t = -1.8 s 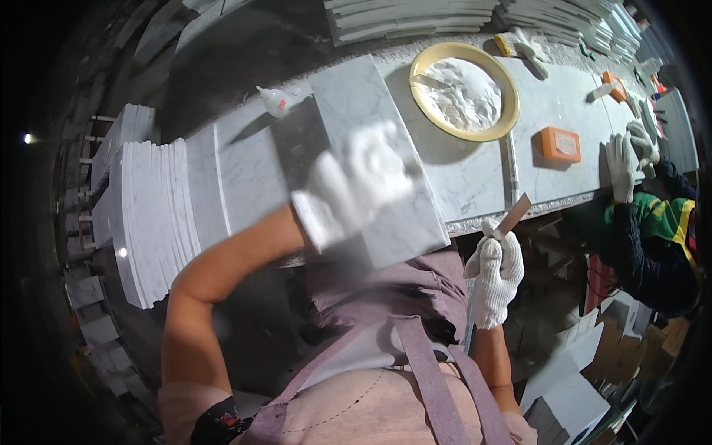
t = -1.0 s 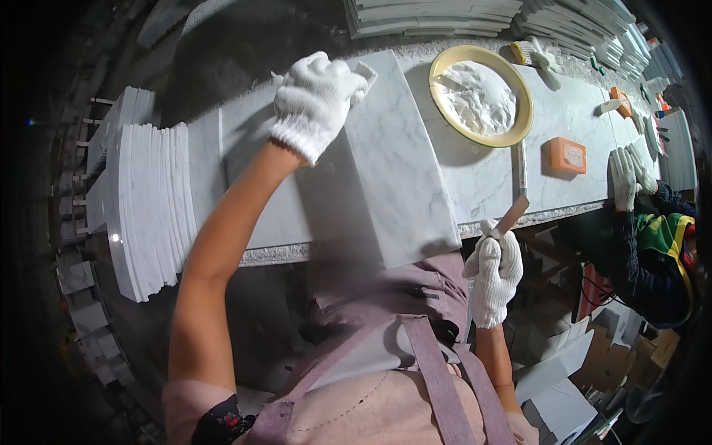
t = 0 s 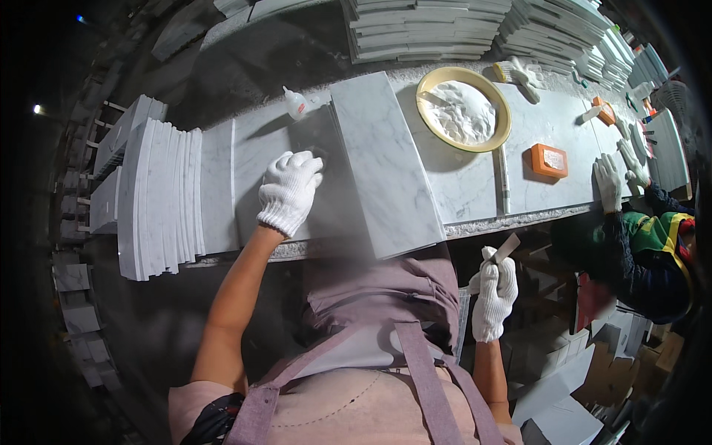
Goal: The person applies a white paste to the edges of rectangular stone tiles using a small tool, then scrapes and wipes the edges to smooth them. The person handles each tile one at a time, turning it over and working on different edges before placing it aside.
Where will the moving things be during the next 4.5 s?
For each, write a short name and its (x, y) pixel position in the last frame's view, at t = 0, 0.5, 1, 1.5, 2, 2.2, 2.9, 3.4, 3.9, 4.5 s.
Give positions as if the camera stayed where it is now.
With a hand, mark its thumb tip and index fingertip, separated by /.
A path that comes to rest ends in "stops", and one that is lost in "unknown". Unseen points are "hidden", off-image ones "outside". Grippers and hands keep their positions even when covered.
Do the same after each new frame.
thin metal scraper blade: (505, 248) (493, 240) (472, 162) (366, 109) (381, 174) (456, 184) (523, 189) (539, 209) (518, 206) (509, 194)
small gray sanding pad: (345, 122) (330, 141) (315, 161) stops
left hand: (318, 177)/(313, 175) (379, 134)/(381, 95) (430, 314)/(451, 293) (399, 249)/(409, 233) (388, 243)/(392, 221) (379, 203)/(381, 176) (449, 314)/(457, 289) (490, 240)/(500, 211) (508, 235)/(508, 236) (496, 220)/(495, 223)
right hand: (487, 265)/(486, 253) (478, 257)/(472, 247) (467, 196)/(461, 184) (391, 126)/(380, 106) (414, 173)/(387, 155) (473, 211)/(465, 188) (515, 214)/(514, 203) (522, 226)/(536, 214) (512, 232)/(519, 217) (518, 223)/(521, 212)

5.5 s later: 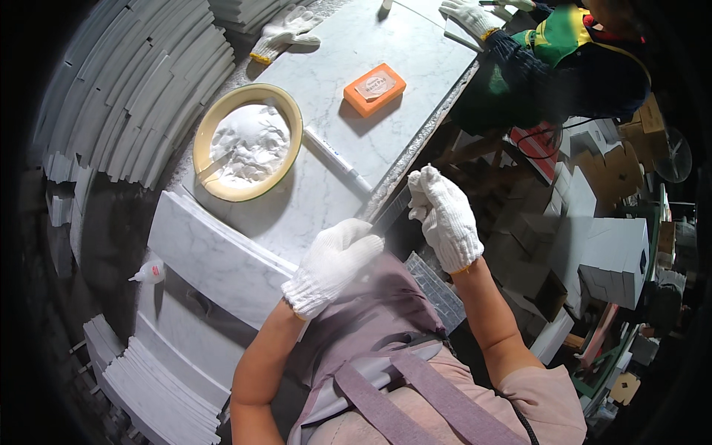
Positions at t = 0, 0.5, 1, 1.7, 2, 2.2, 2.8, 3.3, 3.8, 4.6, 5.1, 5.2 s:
thin metal scraper blade: (392, 211) (393, 207) (411, 194) (404, 201) (403, 199) (408, 197) (396, 198) (376, 212) (396, 216) (406, 195) (389, 182) (387, 183)
left hand: (378, 241)/(374, 237) (377, 240)/(380, 237) (376, 234)/(377, 233) (372, 234)/(374, 237) (373, 239)/(375, 235) (373, 239)/(374, 234) (373, 232)/(374, 234) (370, 237)/(373, 240) (374, 239)/(375, 251) (383, 247)/(374, 245) (376, 229)/(377, 225) (373, 230)/(377, 224)
right hand: (424, 169)/(408, 180) (373, 222)/(368, 222) (388, 202)/(386, 222) (370, 223)/(369, 227) (374, 217)/(377, 233) (378, 211)/(378, 232) (385, 202)/(383, 225) (369, 215)/(365, 222) (426, 179)/(420, 193) (390, 204)/(377, 209) (380, 195)/(358, 200) (374, 197)/(353, 201)

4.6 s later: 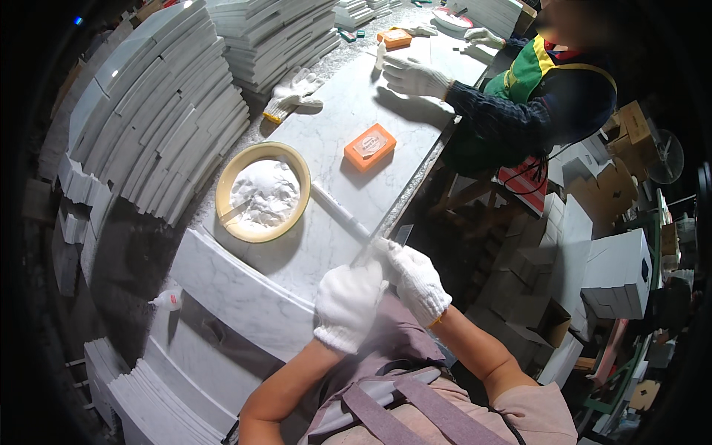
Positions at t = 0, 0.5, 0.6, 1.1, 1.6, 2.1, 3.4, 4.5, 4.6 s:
thin metal scraper blade: (399, 237) (384, 226) (382, 228) (381, 231) (378, 242) (383, 223) (299, 306) (368, 276) (354, 282)
rectangular white marble tile: (239, 296) (239, 296) (239, 296) (239, 296) (239, 296) (239, 296) (245, 301) (252, 309) (250, 320)
left hand: (381, 282)/(373, 281) (373, 266)/(375, 263) (372, 267)/(375, 263) (368, 267)/(372, 263) (372, 266)/(375, 265) (377, 261)/(380, 262) (288, 361)/(274, 352) (273, 363)/(263, 352) (280, 377)/(272, 365)
right hand: (386, 246)/(375, 251) (376, 237)/(358, 243) (371, 239)/(354, 244) (367, 242)/(363, 249) (413, 214)/(402, 219) (388, 241)/(376, 241) (315, 309)/(306, 300) (374, 291)/(362, 279) (364, 294)/(350, 284)

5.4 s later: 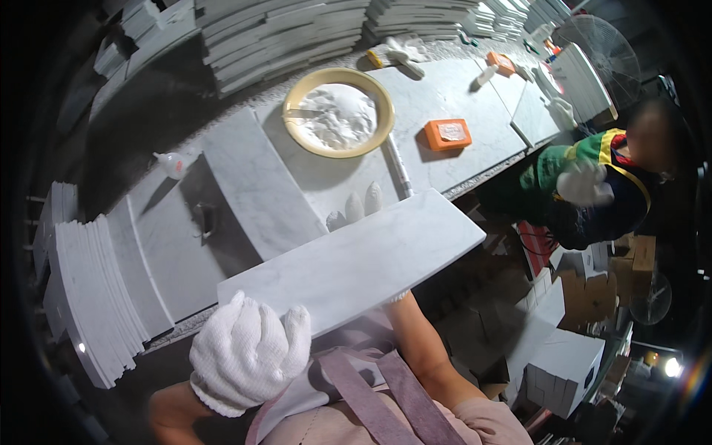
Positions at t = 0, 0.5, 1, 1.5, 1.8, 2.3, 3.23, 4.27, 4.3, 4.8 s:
thin metal scraper blade: hidden hidden (401, 211) (294, 257) (311, 241) (333, 235) (464, 178) (492, 219) stops
rectangular white marble tile: (350, 267) (381, 266) (302, 224) (150, 281) (145, 271) (147, 268) (380, 221) (448, 231) stops
left hand: (275, 325)/(280, 318) (315, 314)/(329, 310) (248, 342)/(234, 314) (147, 329)/(150, 317) (140, 308)/(145, 300) (146, 311)/(147, 302) (331, 295)/(324, 268) (414, 269)/(398, 256) (415, 269)/(398, 256) (408, 272)/(395, 260)
right hand: (402, 229)/(362, 196) (428, 236)/(403, 219) (329, 252)/(335, 241) (293, 257)/(279, 270) (311, 248)/(286, 246) (338, 239)/(330, 245) (457, 203)/(435, 190) (486, 231)/(478, 224) stops

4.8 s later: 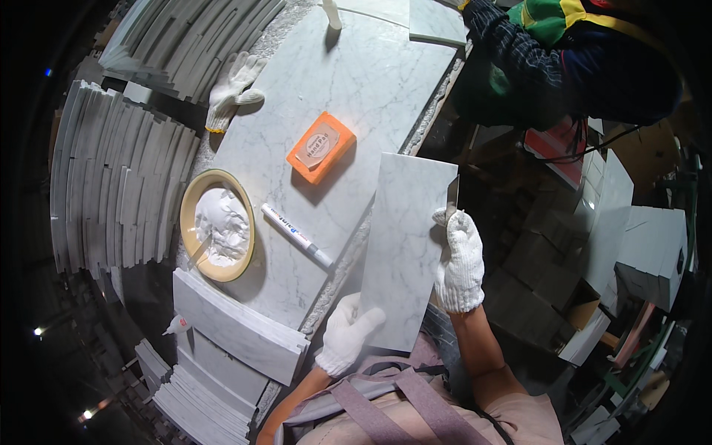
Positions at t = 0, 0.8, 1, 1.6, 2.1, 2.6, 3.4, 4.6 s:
thin metal scraper blade: (453, 196) hidden hidden hidden (443, 180) (448, 181) hidden (254, 324)
rectangular white marble tile: (404, 250) (429, 260) (428, 263) (433, 259) (386, 250) (386, 253) (408, 247) (148, 342)
left hand: (381, 314)/(372, 298) (391, 333)/(396, 335) (390, 328)/(402, 319) (391, 323)/(407, 308) (392, 328)/(378, 289) (392, 327)/(380, 287) (389, 336)/(375, 302) (149, 349)/(157, 345)
right hand: (452, 218)/(440, 212) (429, 197)/(425, 191) (432, 203)/(432, 203) (441, 202)/(434, 204) (452, 202)/(430, 196) (457, 200)/(430, 192) (477, 227)/(454, 234) (268, 344)/(260, 323)

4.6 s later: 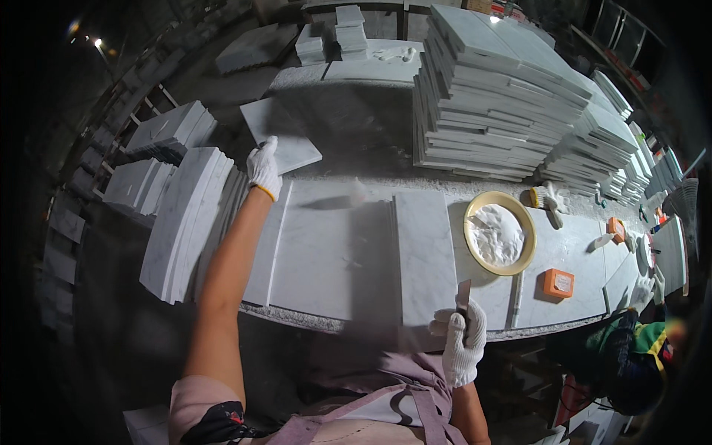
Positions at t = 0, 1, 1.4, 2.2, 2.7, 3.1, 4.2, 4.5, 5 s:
thin metal scraper blade: (463, 297) (464, 290) (490, 327) (502, 334) (449, 334) (492, 346) (501, 292) (497, 263) (485, 250)
rectangular white marble tile: (281, 136) (282, 155) stops
rectangular white marble tile: (426, 261) (414, 260) (418, 274) (426, 268) (422, 273) (424, 277) (425, 275) (425, 270) (424, 269)
left hand: (271, 137)/(273, 147) (285, 113)/(272, 108) (421, 242)/(423, 214) (426, 368)/(443, 350) (415, 302)/(394, 268) (393, 293)/(389, 259) (396, 338)/(392, 324) (417, 333)/(423, 314) (414, 332)/(420, 317)
right hand: (454, 317)/(460, 301) (456, 308)/(464, 292) (488, 343)/(488, 330) (494, 345)/(489, 338) (452, 345)/(453, 334) (485, 355)/(478, 347) (506, 313)/(510, 297) (506, 279)/(510, 268) (496, 257)/(495, 251)

